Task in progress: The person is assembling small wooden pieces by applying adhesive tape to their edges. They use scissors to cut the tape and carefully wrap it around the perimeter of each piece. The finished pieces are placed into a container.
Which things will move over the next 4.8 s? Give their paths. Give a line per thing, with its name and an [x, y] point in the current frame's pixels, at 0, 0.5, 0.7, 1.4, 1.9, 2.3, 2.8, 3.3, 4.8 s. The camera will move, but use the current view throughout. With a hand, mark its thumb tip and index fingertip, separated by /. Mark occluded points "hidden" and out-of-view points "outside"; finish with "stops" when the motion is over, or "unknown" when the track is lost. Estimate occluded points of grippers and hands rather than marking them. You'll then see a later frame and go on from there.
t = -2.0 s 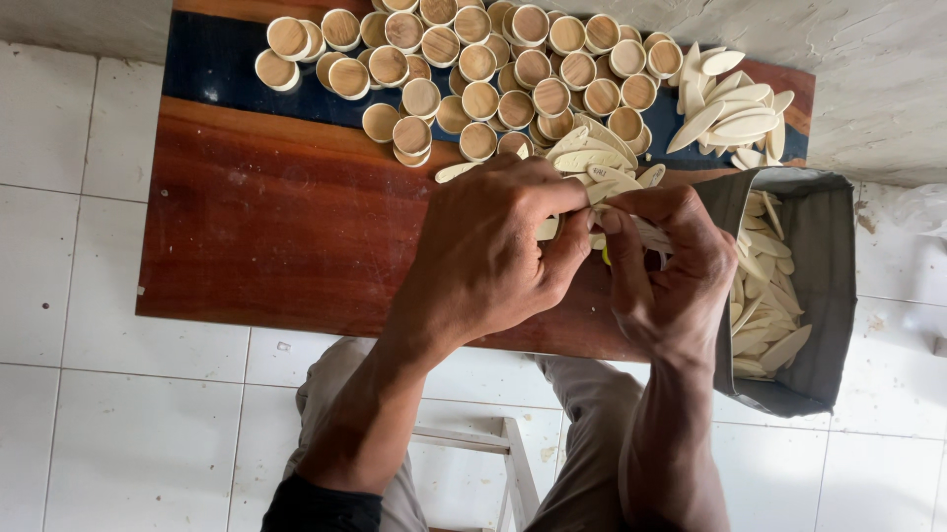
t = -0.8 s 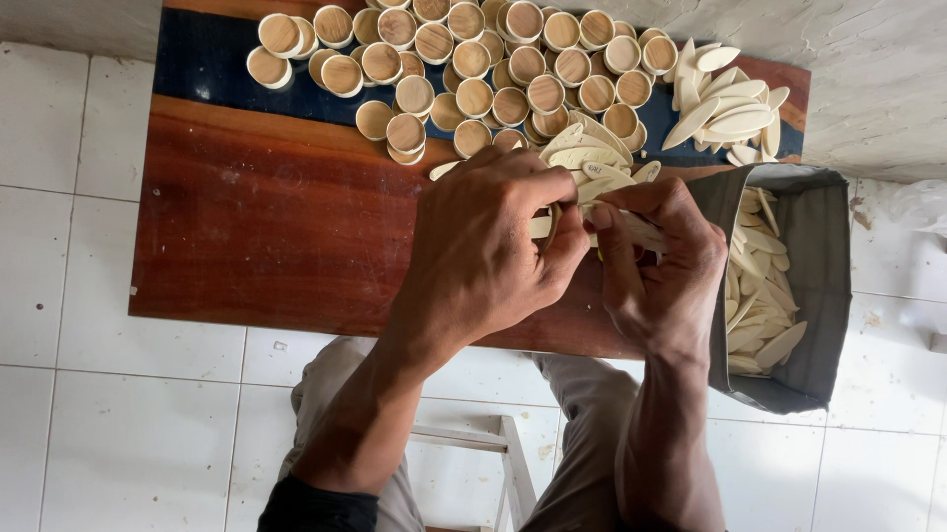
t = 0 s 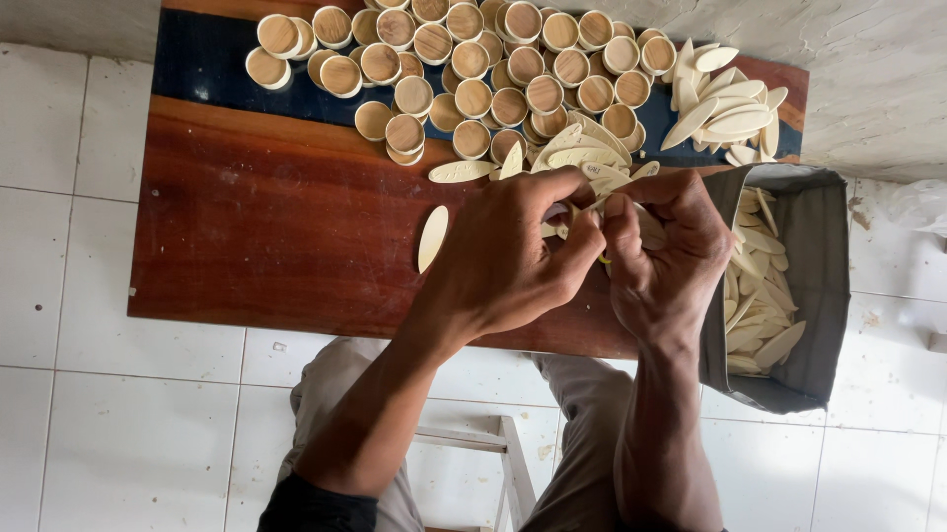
pale surfboard-shaped wooden piece: [636, 217] [638, 212] [639, 212] [621, 194] [614, 226] [614, 216] [622, 205] [642, 205] [645, 201]
left hand: [592, 218]/[569, 236] [588, 211]/[569, 226] [589, 205]/[566, 221] [605, 195]/[595, 208] [597, 199]/[596, 199] [611, 220]/[598, 211] [604, 224]/[595, 202] [603, 209]/[592, 202] [599, 218]/[584, 211]
right hand: [616, 197]/[625, 213] [622, 193]/[630, 209] [624, 187]/[632, 208] [637, 184]/[631, 197] [617, 199]/[623, 191] [627, 205]/[624, 202] [636, 195]/[637, 192] [641, 191]/[642, 198] [651, 187]/[648, 205]

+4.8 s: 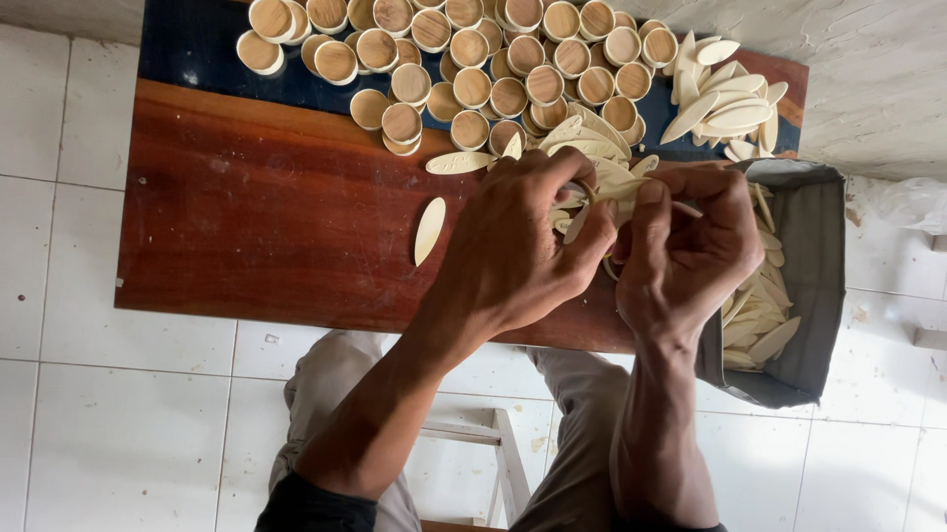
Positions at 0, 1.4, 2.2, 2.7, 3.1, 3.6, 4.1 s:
pale surfboard-shaped wooden piece: [651, 194] [612, 231] [632, 234] [636, 199] [625, 190] [636, 185] [638, 182]
roll of clear adhesive tape: [565, 205] [536, 213] [543, 223] [555, 226] [553, 225] [560, 224] [562, 225]
left hand: [604, 211]/[588, 203] [605, 197]/[596, 197] [609, 203]/[609, 212] [626, 200]/[626, 186] [623, 202]/[621, 180] [630, 202]/[636, 200] [630, 194]/[630, 203]
right hand: [657, 179]/[653, 198] [627, 215]/[642, 214] [647, 207]/[660, 218] [643, 203]/[662, 195] [647, 206]/[646, 188] [649, 196]/[657, 178] [665, 190]/[652, 178]

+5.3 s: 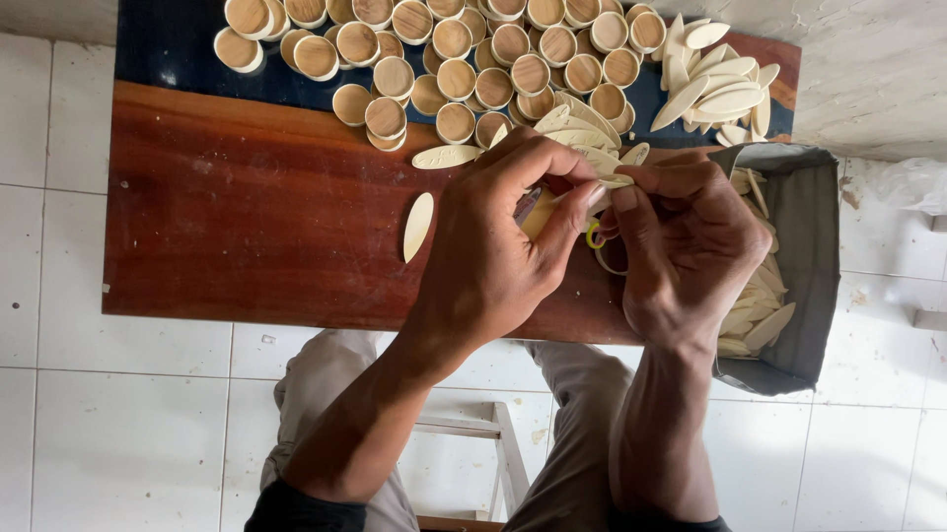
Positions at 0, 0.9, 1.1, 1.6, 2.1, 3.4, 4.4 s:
pale surfboard-shaped wooden piece: [613, 182] [612, 178] [611, 179] [588, 183] [588, 181] [607, 184] [592, 182]
left hand: [593, 182]/[582, 194] [598, 179]/[595, 180] [590, 184]/[590, 186] [584, 193]/[564, 188] [595, 189]/[598, 175] [604, 205]/[605, 163] [596, 189]/[577, 170]
right hand: [619, 183]/[627, 181] [630, 183]/[625, 173] [631, 178]/[623, 176] [624, 178]/[616, 177] [631, 183]/[618, 182] [643, 192]/[639, 177] [638, 193]/[633, 184]

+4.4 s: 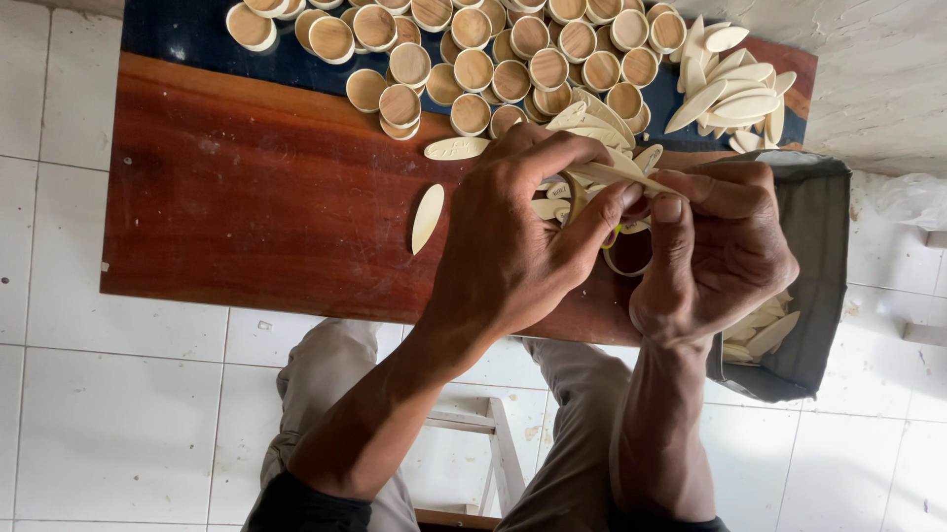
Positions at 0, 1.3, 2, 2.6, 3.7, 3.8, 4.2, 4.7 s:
left hand: [631, 188]/[609, 167] [644, 194]/[622, 170] [632, 189]/[608, 167] [620, 214]/[595, 181] [629, 193]/[606, 169] [629, 193]/[606, 169] [614, 207]/[605, 166] [601, 200]/[594, 162]
right hand: [672, 194]/[664, 184] [688, 206]/[678, 190] [667, 215]/[667, 192] [667, 202]/[664, 191] [677, 212]/[680, 197] [676, 210]/[680, 196] [677, 201]/[677, 194] [678, 197]/[676, 193]

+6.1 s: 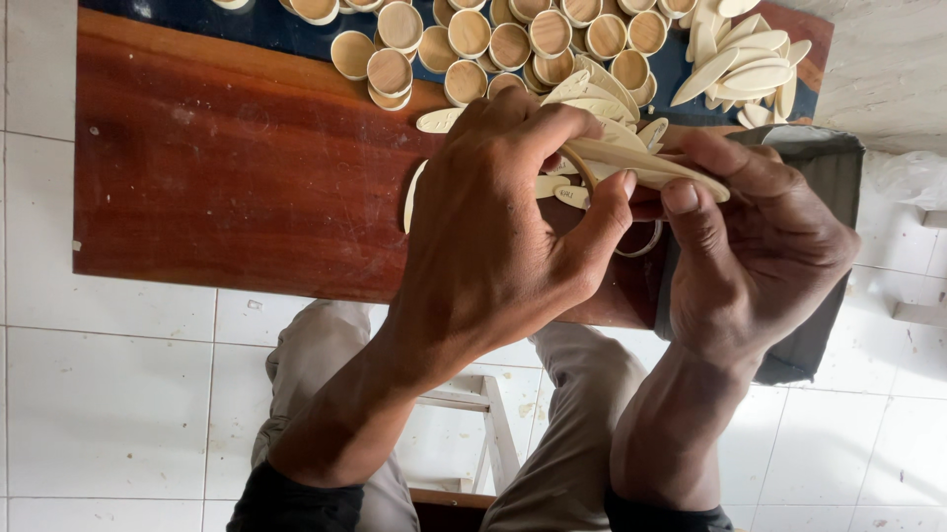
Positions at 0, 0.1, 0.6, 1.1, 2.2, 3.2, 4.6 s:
pale surfboard-shaped wooden piece: [648, 167] [645, 168] [640, 167] [644, 171] [665, 180] [664, 187] [657, 197]
roll of clear adhesive tape: [553, 186] [552, 185] [553, 184] [554, 186] [573, 203] [567, 203] [558, 210]
left hand: [626, 184]/[594, 141] [624, 181]/[590, 148] [619, 179]/[580, 154] [622, 182]/[586, 161] [642, 193]/[610, 166] [642, 196]/[612, 166] [630, 209]/[613, 166]
right hand: [681, 183]/[699, 142] [675, 178]/[689, 150] [671, 181]/[681, 155] [676, 189]/[687, 165] [689, 188]/[709, 185] [686, 196]/[706, 192] [659, 200]/[674, 192]

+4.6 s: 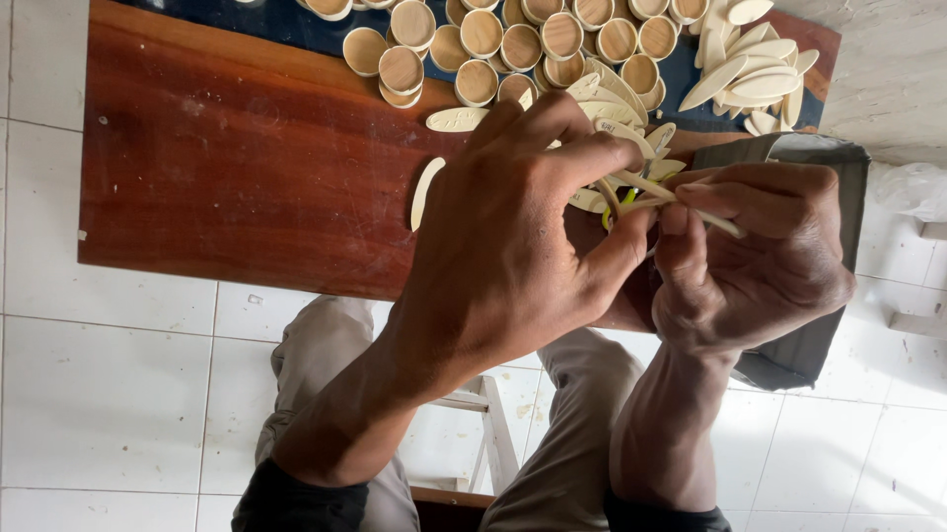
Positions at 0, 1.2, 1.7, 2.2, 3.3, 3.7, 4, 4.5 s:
pale surfboard-shaped wooden piece: [675, 201] [666, 172] [656, 169] [658, 176] [663, 183] [663, 183] [668, 187] [674, 194]
roll of clear adhesive tape: [576, 211] [545, 178] [545, 172] [550, 174] [557, 189] [557, 188] [563, 196] [574, 199]
left hand: [648, 212]/[632, 169] [634, 185]/[580, 162] [625, 161]/[585, 146] [627, 161]/[579, 159] [632, 164]/[587, 161] [633, 163]/[585, 162] [639, 169]/[593, 168] [635, 194]/[594, 175]
right hand: [678, 204]/[691, 196] [698, 176]/[698, 178] [681, 174]/[691, 171] [666, 183]/[674, 175] [681, 177]/[686, 177] [681, 177]/[686, 175] [680, 200]/[673, 168] [673, 182]/[676, 184]

